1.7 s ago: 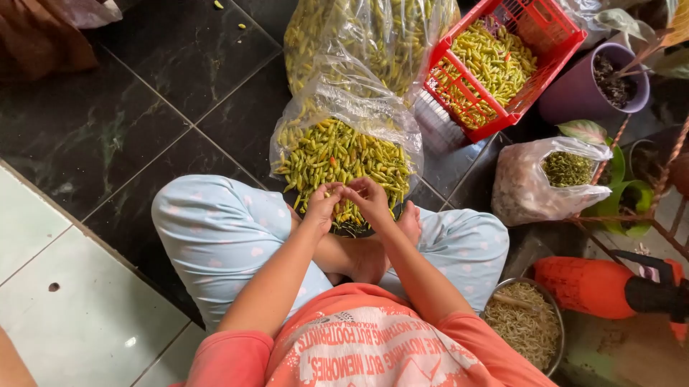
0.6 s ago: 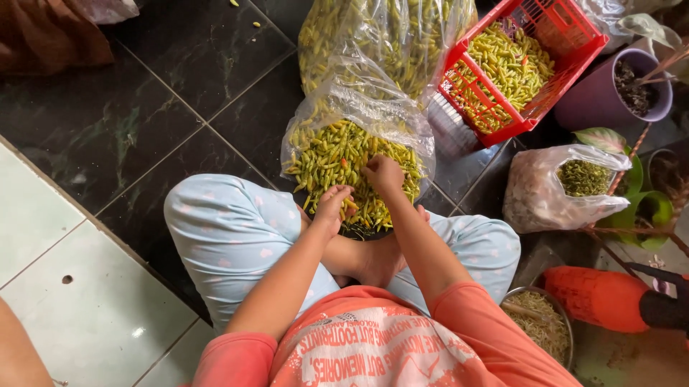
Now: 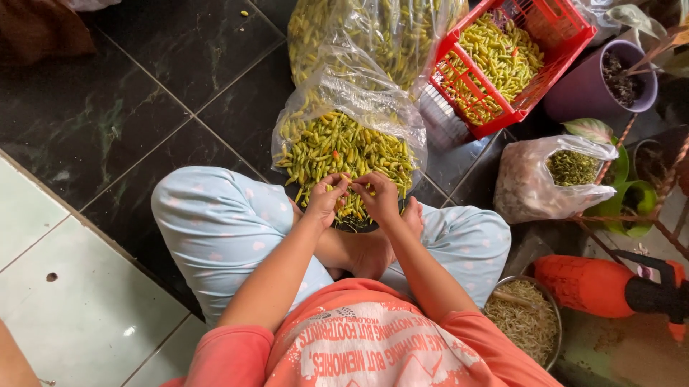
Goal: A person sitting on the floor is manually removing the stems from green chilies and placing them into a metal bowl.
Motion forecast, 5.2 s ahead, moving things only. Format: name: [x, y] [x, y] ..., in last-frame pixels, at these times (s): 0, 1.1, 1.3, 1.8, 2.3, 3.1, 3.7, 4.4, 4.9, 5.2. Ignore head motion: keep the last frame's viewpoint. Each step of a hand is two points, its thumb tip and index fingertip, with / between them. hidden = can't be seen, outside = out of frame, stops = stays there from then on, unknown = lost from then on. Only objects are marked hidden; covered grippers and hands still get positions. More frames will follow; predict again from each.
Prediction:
left hand: [348, 176]/[348, 175] [322, 178]/[329, 180] [318, 176]/[326, 178] [321, 171]/[328, 172] [348, 175]/[339, 177] [330, 173]/[331, 172] [343, 178]/[339, 174] [328, 170]/[330, 171] [340, 175]/[339, 178] [340, 181]/[337, 188]
right hand: [354, 181]/[354, 180] [512, 220]/[525, 219] [432, 164]/[437, 156] [349, 153]/[353, 156] [345, 180]/[346, 180] [346, 162]/[344, 154] [346, 179]/[348, 180] [348, 160]/[351, 160] [345, 180]/[346, 183] [361, 192]/[362, 196]

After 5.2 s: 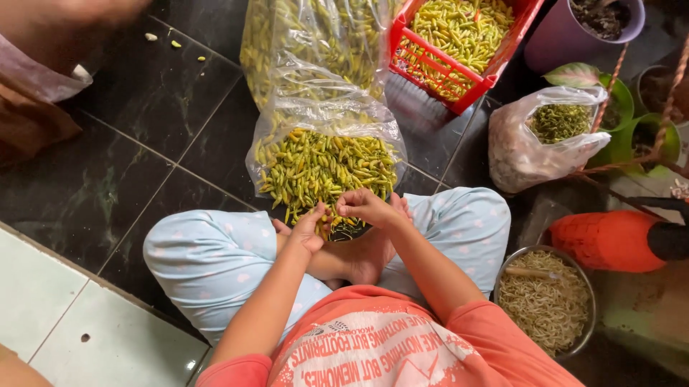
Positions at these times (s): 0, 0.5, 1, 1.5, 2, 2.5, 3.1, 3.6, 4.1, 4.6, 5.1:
handful of yellow-green chilies: [323, 225] [388, 140] hidden hidden hidden hidden hidden hidden hidden hidden hidden
left hand: [322, 202]/[322, 208] [389, 124]/[384, 125] [374, 145]/[373, 141] [347, 178]/[343, 175] [359, 174]/[360, 171] [386, 153]/[382, 149] [414, 185]/[416, 179] [317, 210]/[321, 208] [325, 217]/[332, 216] [328, 193]/[333, 199] [330, 184]/[332, 189]
right hand: [334, 211]/[337, 214] [414, 150]/[418, 143] [402, 142]/[405, 136] [360, 171]/[362, 166] [358, 165]/[359, 166] [350, 181]/[352, 173] [372, 171]/[374, 172] [345, 202]/[345, 198] [338, 210]/[339, 200] [340, 192]/[347, 187] [342, 189]/[346, 197]

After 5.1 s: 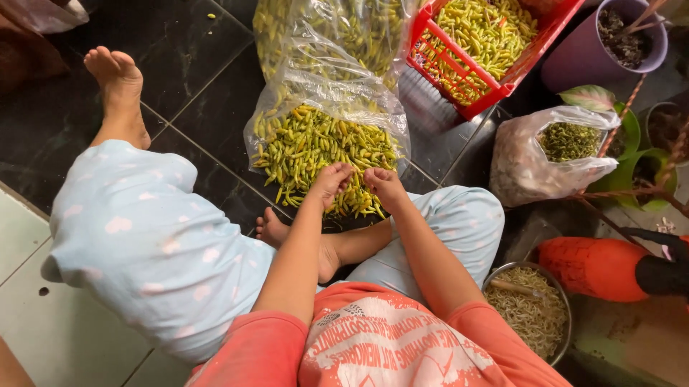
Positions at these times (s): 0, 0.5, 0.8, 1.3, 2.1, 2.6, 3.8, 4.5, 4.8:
handful of yellow-green chilies: [346, 176] [329, 196] [344, 183] [348, 183] [329, 180] [335, 177] [347, 185] [356, 189] [352, 192]
left hand: [352, 165]/[352, 170] [314, 181]/[320, 186] [351, 170]/[352, 175] [361, 184]/[360, 184] [322, 161]/[331, 165] [340, 167]/[340, 169] [352, 169]/[354, 172] [370, 189]/[373, 185] [360, 183]/[369, 177]
right hand: [364, 172]/[367, 181] [338, 179]/[339, 176] [352, 174]/[351, 169] [354, 177]/[356, 169] [357, 178]/[359, 172] [362, 179]/[356, 173] [356, 181]/[359, 180] [373, 169]/[379, 181] [380, 173]/[377, 167]

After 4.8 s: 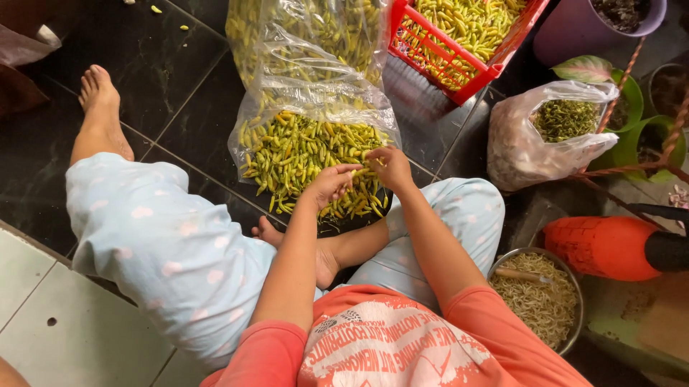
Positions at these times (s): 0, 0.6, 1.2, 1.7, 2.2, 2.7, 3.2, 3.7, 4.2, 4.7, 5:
handful of yellow-green chilies: [343, 184] [338, 176] [327, 175] [335, 169] [329, 173] [330, 171] [332, 172] [317, 170] [335, 172] [324, 178] [327, 177]
left hand: [351, 174]/[359, 167] [340, 159]/[340, 162] [327, 154]/[329, 158] [353, 166]/[348, 161] [330, 153]/[335, 154] [340, 157]/[332, 157] [338, 155]/[335, 155] [317, 158]/[324, 146] [347, 161]/[350, 161] [331, 160]/[338, 155] [322, 154]/[333, 159]
right hand: [370, 162]/[366, 156] [347, 166]/[351, 169] [349, 171]/[355, 167] [353, 155]/[357, 159] [353, 171]/[355, 166] [348, 164]/[348, 161] [346, 164]/[348, 162] [345, 166]/[339, 162] [350, 158]/[353, 159] [351, 192]/[357, 189] [356, 180]/[356, 177]

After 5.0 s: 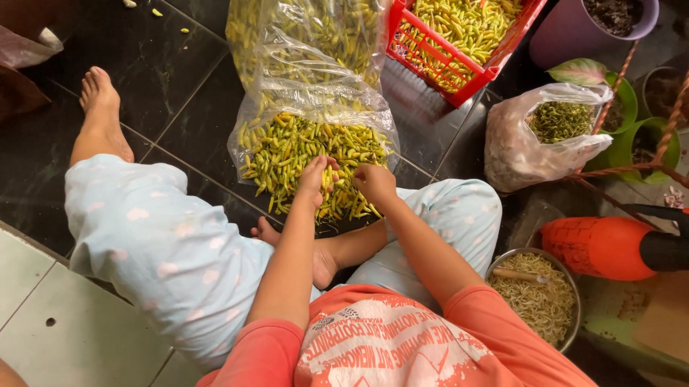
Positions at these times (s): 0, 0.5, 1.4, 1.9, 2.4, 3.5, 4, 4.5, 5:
handful of yellow-green chilies: [327, 178] [328, 182] [334, 169] [344, 164] [340, 181] [312, 174] [314, 175] [323, 180] [322, 171]
left hand: [322, 155]/[333, 160] [331, 159]/[334, 163] [353, 169]/[347, 164] [359, 162]/[354, 160] [348, 167]/[345, 162] [313, 149]/[309, 151] [320, 159]/[320, 164] [328, 160]/[330, 164] [330, 151]/[328, 155]
right hand: [357, 181]/[357, 178] [343, 179]/[343, 181] [352, 156]/[353, 159] [365, 148]/[365, 153] [370, 157]/[368, 151] [350, 163]/[343, 157] [336, 179]/[339, 179] [333, 172]/[338, 173] [336, 165]/[337, 170]

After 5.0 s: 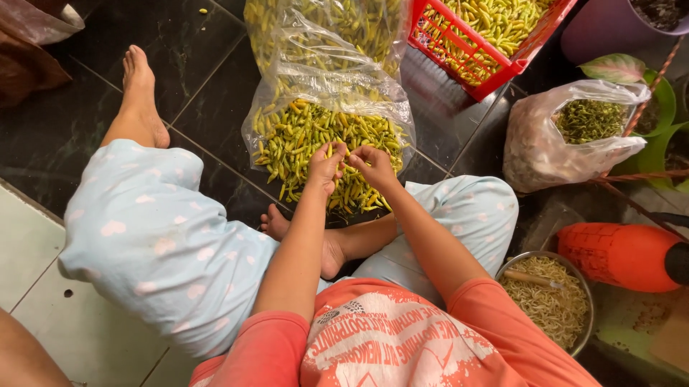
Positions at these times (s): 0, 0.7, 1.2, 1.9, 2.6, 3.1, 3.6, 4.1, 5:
small yellow-green chili: hidden hidden hidden hidden [343, 165] [311, 155] [332, 158] [341, 160] [334, 160]
left hand: [345, 142]/[342, 145] [338, 155]/[335, 151] [341, 152]/[344, 152] [397, 47]/[406, 49] [337, 156]/[343, 161] [305, 140]/[312, 143] [344, 157]/[341, 157] [353, 161]/[350, 157] [348, 162]/[341, 161]
right hand: [350, 156]/[351, 161] [346, 158]/[353, 159] [373, 139]/[372, 141] [381, 131]/[383, 127] [347, 164]/[350, 164] [340, 165]/[337, 160] [342, 160]/[349, 145] [354, 152]/[356, 156] [344, 162]/[350, 157]

